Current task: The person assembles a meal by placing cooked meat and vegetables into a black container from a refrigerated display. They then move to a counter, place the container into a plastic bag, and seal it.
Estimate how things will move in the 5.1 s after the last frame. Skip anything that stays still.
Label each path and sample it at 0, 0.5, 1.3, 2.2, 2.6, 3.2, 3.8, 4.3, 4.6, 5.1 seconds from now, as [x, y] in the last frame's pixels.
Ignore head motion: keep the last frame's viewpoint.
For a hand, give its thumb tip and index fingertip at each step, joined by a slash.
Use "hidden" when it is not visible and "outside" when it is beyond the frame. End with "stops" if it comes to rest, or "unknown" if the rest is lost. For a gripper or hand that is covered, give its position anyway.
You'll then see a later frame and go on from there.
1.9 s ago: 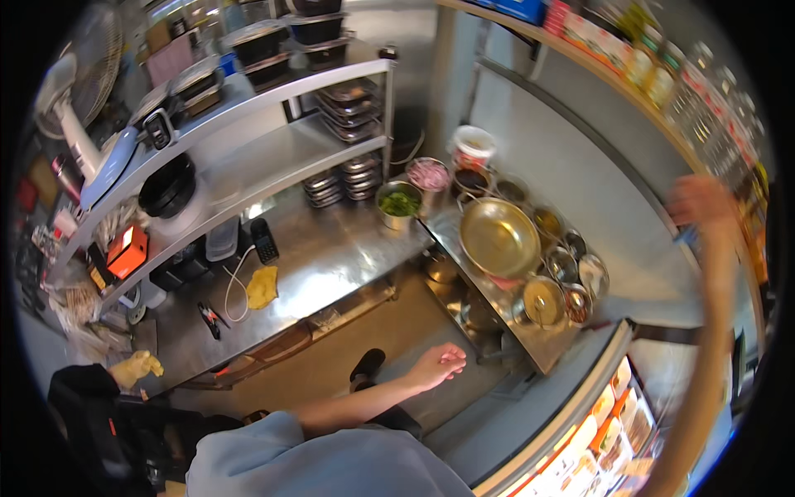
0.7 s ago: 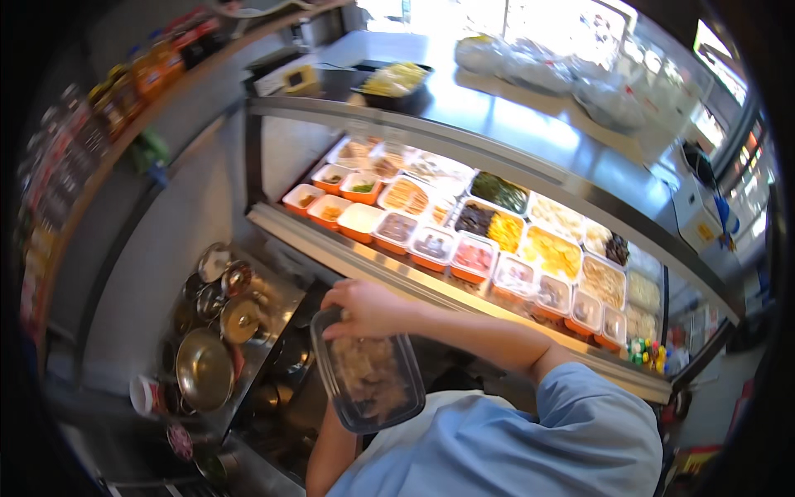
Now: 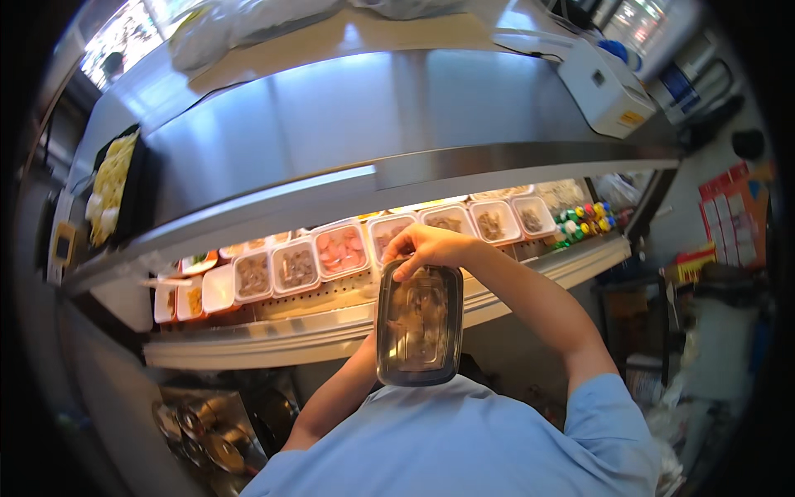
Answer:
black plastic container of cooked meat: [419, 327] [472, 329] [605, 390] [617, 385] [612, 381] [438, 444] [273, 314] [271, 268] stops
clear plastic lid: [419, 323] [478, 326] [619, 390] [590, 483] hidden hidden hidden hidden hidden hidden
clear disposable glove: [415, 255] [415, 255] [415, 255] [415, 255] [415, 255] [415, 255] [438, 298] [503, 306] [499, 309] [457, 335]
left hand: [391, 276]/[428, 273] [474, 276]/[503, 292] [614, 358]/[614, 372] [626, 374]/[623, 387] [614, 360]/[625, 356] [384, 484]/[361, 454] [228, 412]/[219, 374] [492, 325]/[468, 324] [490, 325]/[476, 323] [495, 332]/[490, 338]
right hand: [399, 283]/[390, 273] [486, 277]/[483, 266] [633, 364]/[629, 350] [587, 482]/[590, 484] [630, 402]/[620, 389] [456, 309]/[455, 286] [443, 291]/[443, 286] [512, 310]/[522, 312] [518, 310]/[525, 310] [499, 341]/[493, 340]

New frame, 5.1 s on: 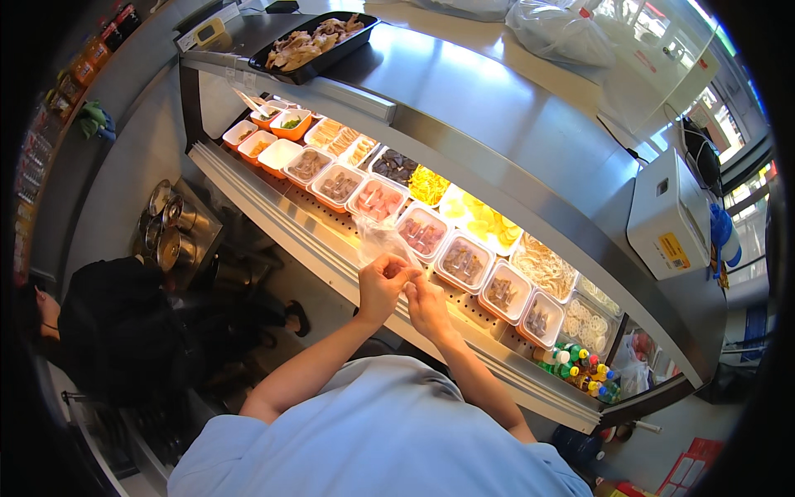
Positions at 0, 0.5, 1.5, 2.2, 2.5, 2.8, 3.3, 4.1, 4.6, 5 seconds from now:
black plastic container of cooked meat: [314, 46] [314, 46] [314, 46] [314, 46] [314, 46] [323, 42] [308, 51] [280, 161] [359, 156] [355, 157]
clear disposable glove: [384, 240] [398, 241] [404, 228] [410, 274] hidden hidden hidden hidden hidden hidden
handful of dark kelp pieces: hidden hidden hidden hidden hidden hidden hidden [405, 167] [377, 128] [359, 143]
left hand: [412, 269]/[404, 271] [430, 277]/[432, 264] [421, 259]/[420, 254] [461, 315]/[465, 306] [353, 173]/[345, 154] [257, 56]/[263, 59] [250, 64]/[253, 69] [264, 200]/[259, 199] [346, 181]/[339, 180] [341, 185]/[337, 182]
right hand: [411, 285]/[407, 281] [428, 252]/[416, 238] [402, 253]/[402, 228] [384, 294]/[391, 253] [416, 266]/[422, 255] [412, 273]/[415, 265] [388, 254]/[390, 250] [409, 161]/[409, 159] [378, 126]/[380, 127] [360, 132]/[368, 136]

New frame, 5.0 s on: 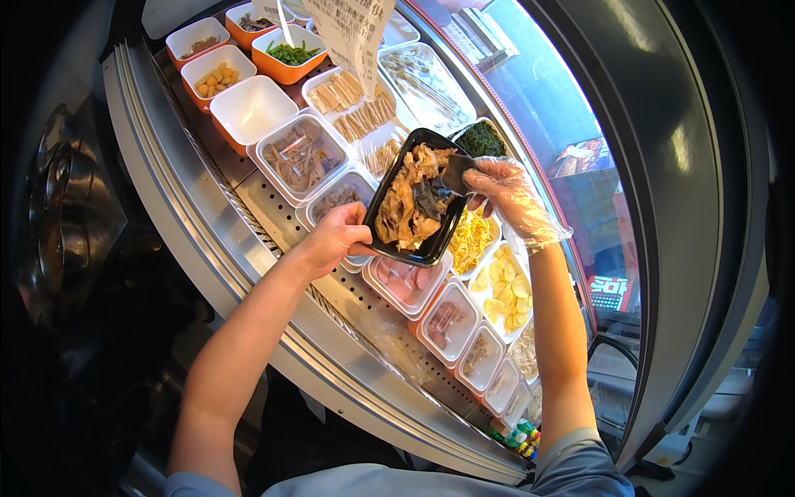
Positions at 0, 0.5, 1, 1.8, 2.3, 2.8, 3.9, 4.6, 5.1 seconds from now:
black plastic container of cooked meat: [419, 198] [409, 178] [389, 164] [406, 188] [411, 188] [414, 192] [412, 188] [373, 153] [339, 88]
handful of dark kelp pieces: [445, 186] [422, 171] [400, 155] [419, 186] [422, 186] [426, 193] [423, 186] [382, 137] [348, 73]
handful of dark kelp pieces: hidden hidden [460, 184] [444, 150] [448, 157] [425, 150] [421, 147] [363, 112] [344, 48]
left hand: [373, 236]/[366, 227] [360, 220]/[356, 211] [354, 211]/[348, 200] [367, 227]/[361, 214] [368, 229]/[364, 217] [373, 229]/[366, 221] [372, 229]/[366, 219] [346, 206]/[339, 197] [316, 142]/[307, 133]
right hand: [465, 177]/[461, 177] [484, 188]/[484, 189] [466, 170]/[467, 173] [438, 151]/[437, 144] [456, 162]/[454, 159] [455, 171]/[454, 169] [434, 190]/[439, 193] [464, 197]/[466, 201] [442, 132]/[443, 141]

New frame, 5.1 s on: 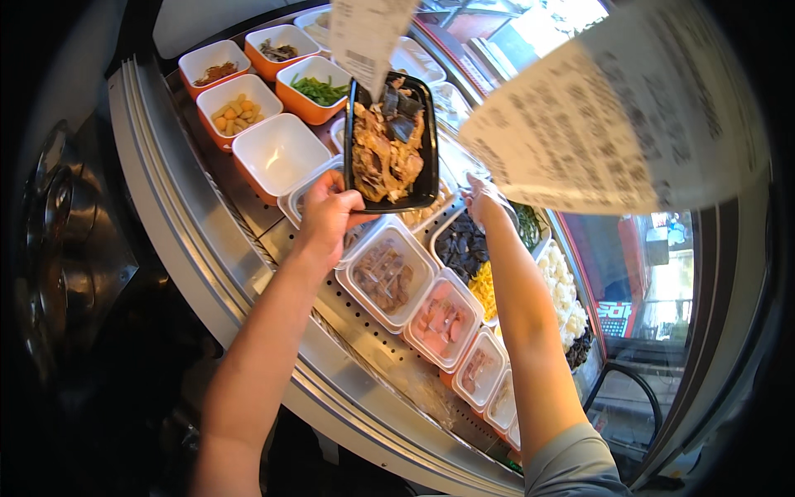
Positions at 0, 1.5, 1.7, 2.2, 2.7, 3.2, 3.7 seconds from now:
black plastic container of cooked meat: [391, 142] [363, 140] [365, 140] [365, 143] [375, 156] [388, 159] [389, 160]
handful of dark kelp pieces: [401, 125] [364, 124] [368, 123] [368, 127] [381, 142] hidden hidden
handful of dark kelp pieces: [397, 97] [335, 104] [338, 102] [339, 107] [364, 121] [379, 120] [379, 122]
handful of pale tofu puffs: hidden hidden hidden [471, 158] [483, 151] [396, 148] [394, 151]
clear plastic wrap sheet: [462, 159] [439, 118] [438, 113] [439, 116] [414, 116] stops
right hand: [471, 179]/[471, 188] [456, 149]/[454, 132] [453, 141]/[449, 126] [469, 172]/[469, 148] [478, 152]/[481, 144] [423, 154]/[432, 135] [472, 155]/[472, 153]

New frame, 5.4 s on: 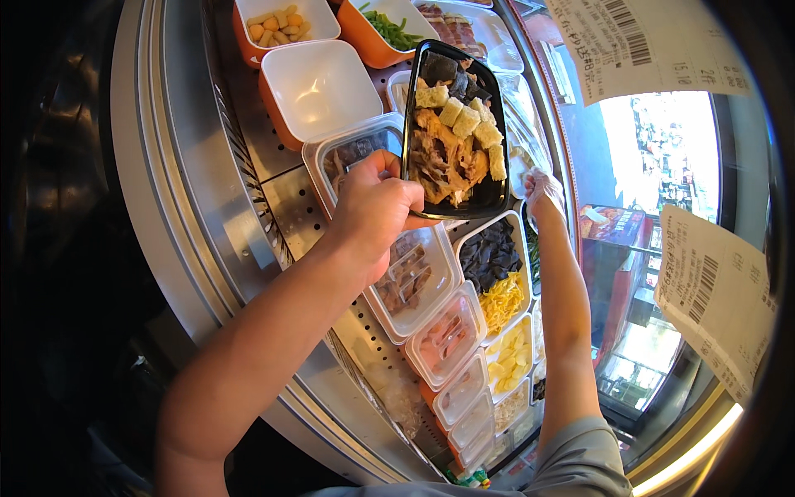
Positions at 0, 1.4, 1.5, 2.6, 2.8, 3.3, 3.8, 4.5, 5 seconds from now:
black plastic container of cooked meat: [456, 130] [468, 136] [477, 144] [473, 167] [461, 166] [459, 163] [470, 170] [467, 182] [501, 225]
handful of dark kelp pieces: [441, 72] [456, 75] [467, 81] hidden hidden hidden hidden hidden [530, 191]
handful of pale tofu puffs: [466, 119] [473, 124] [483, 133] [513, 168] [499, 165] [497, 164] [507, 171] [505, 182] [516, 221]
clear plastic wrap sheet: [524, 134] [531, 153] [542, 160] [541, 176] stops
bunch of long green vegetable strands: hidden hidden hidden [552, 273] [547, 265] [543, 265] [552, 267] [554, 258] [597, 261]
left hand: [420, 196]/[411, 179] [423, 199]/[413, 184] [432, 205]/[424, 188] [413, 172]/[419, 171] [407, 176]/[409, 175] [408, 173]/[407, 169] [413, 173]/[411, 173] [415, 187]/[426, 178] [451, 243]/[460, 223]
right hand: [537, 168]/[533, 172] [511, 207]/[519, 213] [516, 213]/[527, 215] [554, 246]/[564, 242] [552, 268]/[557, 260] [549, 261]/[549, 255] [556, 271]/[562, 266] [563, 268]/[564, 269] [607, 273]/[606, 276]

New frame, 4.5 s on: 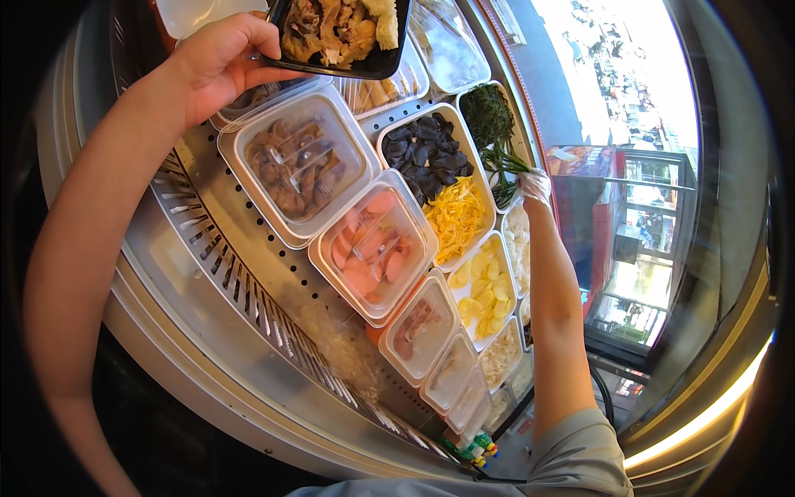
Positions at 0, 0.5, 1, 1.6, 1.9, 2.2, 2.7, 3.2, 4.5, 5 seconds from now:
black plastic container of cooked meat: [338, 27] [401, 78] [473, 153] [470, 168] [475, 165] [471, 161] [472, 155] [471, 157] [480, 149] [458, 76]
handful of pale tofu puffs: [385, 19] [420, 71] [483, 139] [494, 202] [498, 199] [497, 193] [497, 184] hidden [503, 178] [492, 97]
bunch of long green vegetable strands: [507, 166] [555, 155] [533, 150] [476, 153] [486, 148] [485, 133] [486, 135] [489, 128] [498, 131] [470, 54]
left hand: [276, 44]/[288, 32] [338, 106]/[350, 86] [422, 178]/[418, 156] [413, 198]/[414, 174] [419, 197]/[418, 173] [422, 197]/[422, 174] [419, 191]/[419, 168] [421, 194]/[419, 170] [420, 176]/[415, 153] [411, 116]/[408, 97]
right hand: [520, 176]/[520, 178] [570, 168]/[570, 171] [568, 173]/[566, 164] [509, 145]/[509, 132] [536, 144]/[544, 135] [484, 162]/[492, 153] [533, 150]/[530, 154] [488, 151]/[489, 153] [531, 139]/[529, 135] [508, 154]/[505, 143]

